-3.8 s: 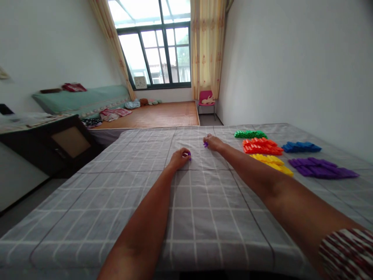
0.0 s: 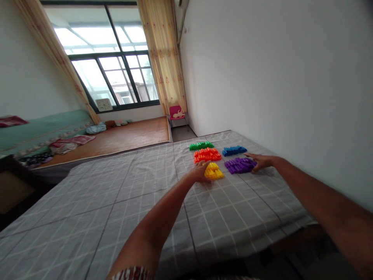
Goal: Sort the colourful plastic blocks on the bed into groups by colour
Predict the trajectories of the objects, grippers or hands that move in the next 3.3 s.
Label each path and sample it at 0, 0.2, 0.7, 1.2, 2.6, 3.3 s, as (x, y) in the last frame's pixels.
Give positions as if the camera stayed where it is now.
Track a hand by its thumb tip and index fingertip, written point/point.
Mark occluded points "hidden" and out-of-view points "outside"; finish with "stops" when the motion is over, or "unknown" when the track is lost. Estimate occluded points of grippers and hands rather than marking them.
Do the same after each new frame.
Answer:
bunch of yellow and purple blocks: (230, 167) (223, 168) (179, 177) (136, 189) (128, 188) (128, 188)
bunch of orange and blue blocks: (217, 154) (217, 154) (217, 154) (217, 154) (212, 154) (181, 169)
left hand: (212, 184)/(210, 162) (210, 183)/(209, 163) (166, 188)/(169, 171) (115, 185)/(120, 182) (204, 170)/(204, 155) (168, 179)/(170, 168)
right hand: (254, 172)/(244, 154) (243, 173)/(232, 157) (196, 178)/(189, 165) (143, 181)/(142, 173) unknown

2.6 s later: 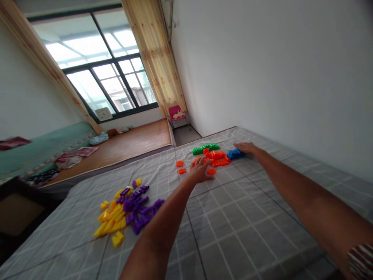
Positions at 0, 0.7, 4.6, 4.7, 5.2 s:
bunch of orange and blue blocks: (220, 159) (186, 180) hidden hidden hidden
left hand: (213, 179)/(211, 161) (172, 194)/(174, 181) (192, 228)/(196, 208) (186, 229)/(191, 212) (146, 217)/(149, 214)

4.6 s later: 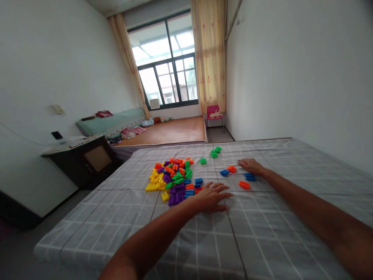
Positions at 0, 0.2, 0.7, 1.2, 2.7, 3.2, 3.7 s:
pile of mixed colourful blocks: (175, 180) (176, 181) (168, 180) (167, 178) (180, 184) (185, 185) (189, 185)
left hand: (228, 211)/(233, 197) (222, 210)/(228, 199) (187, 187)/(189, 186) (191, 187)/(194, 187) (184, 173)/(186, 169) unknown
right hand: (238, 160)/(236, 160) (227, 169)/(224, 169) (184, 159)/(180, 161) (204, 149)/(205, 146) (203, 162)/(199, 164) (204, 161)/(200, 163) (207, 161)/(203, 163)

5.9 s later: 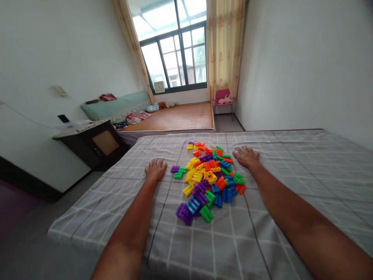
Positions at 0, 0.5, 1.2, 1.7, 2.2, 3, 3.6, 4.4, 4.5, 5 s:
pile of mixed colourful blocks: (207, 178) (207, 178) (207, 178) (207, 178) (203, 171) (201, 170) (197, 175) (197, 175) (197, 175) (201, 177)
left hand: (165, 164)/(161, 160) (166, 162)/(161, 157) (165, 163)/(160, 159) (178, 165)/(178, 161) (212, 212)/(220, 201) (211, 198)/(209, 197) (165, 159)/(162, 154) (165, 157)/(162, 153) (165, 157)/(161, 152) (207, 159)/(210, 156)
right hand: (234, 152)/(238, 148) (231, 148)/(234, 143) (241, 154)/(245, 148) (262, 169)/(261, 161) (215, 176)/(213, 166) (273, 174)/(274, 167) (243, 159)/(242, 153) (239, 159)/(241, 153) (246, 160)/(247, 154) (253, 162)/(253, 157)

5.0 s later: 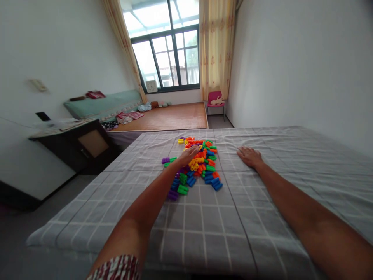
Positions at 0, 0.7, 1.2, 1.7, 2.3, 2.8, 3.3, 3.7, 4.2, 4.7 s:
pile of mixed colourful blocks: (192, 166) (196, 160) (194, 166) (192, 164) (204, 168) (205, 167) (205, 171) (213, 173) (214, 172) (217, 171)
left hand: (197, 149)/(201, 147) (199, 188)/(207, 178) (215, 208)/(221, 196) (177, 167)/(175, 160) (176, 152)/(177, 154) (184, 138)/(187, 143) (195, 138)/(195, 143) (211, 151)/(215, 152) (201, 213)/(202, 181) (231, 198)/(235, 184)
right hand: (238, 152)/(238, 148) (243, 156)/(241, 151) (280, 157)/(282, 152) (240, 156)/(237, 151) (224, 152)/(216, 152) (226, 152)/(219, 154) (227, 152)/(221, 153) (229, 150)/(224, 149) (227, 150)/(221, 152) (236, 145)/(227, 146)

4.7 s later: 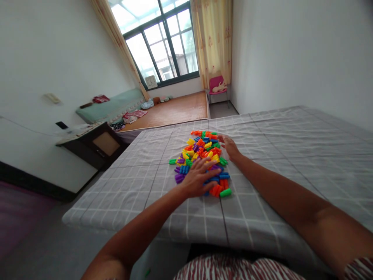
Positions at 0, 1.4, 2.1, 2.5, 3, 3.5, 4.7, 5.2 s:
pile of mixed colourful blocks: (203, 162) (199, 153) stops
orange plastic block: hidden hidden (211, 133) (231, 135) (230, 140) (230, 140) (236, 134) (242, 134)
orange plastic block: hidden hidden hidden (212, 132) (212, 132) (244, 135) (241, 135) (250, 137)
left hand: (213, 186)/(218, 173) (182, 142)/(183, 141) (181, 144)/(184, 146) stops
right hand: (223, 136)/(217, 137) (221, 141)/(217, 141) (214, 133)/(214, 133) (230, 133)/(230, 133) (217, 132)/(213, 128) (244, 131)/(242, 132) (236, 137)/(234, 131) (248, 136)/(250, 125)

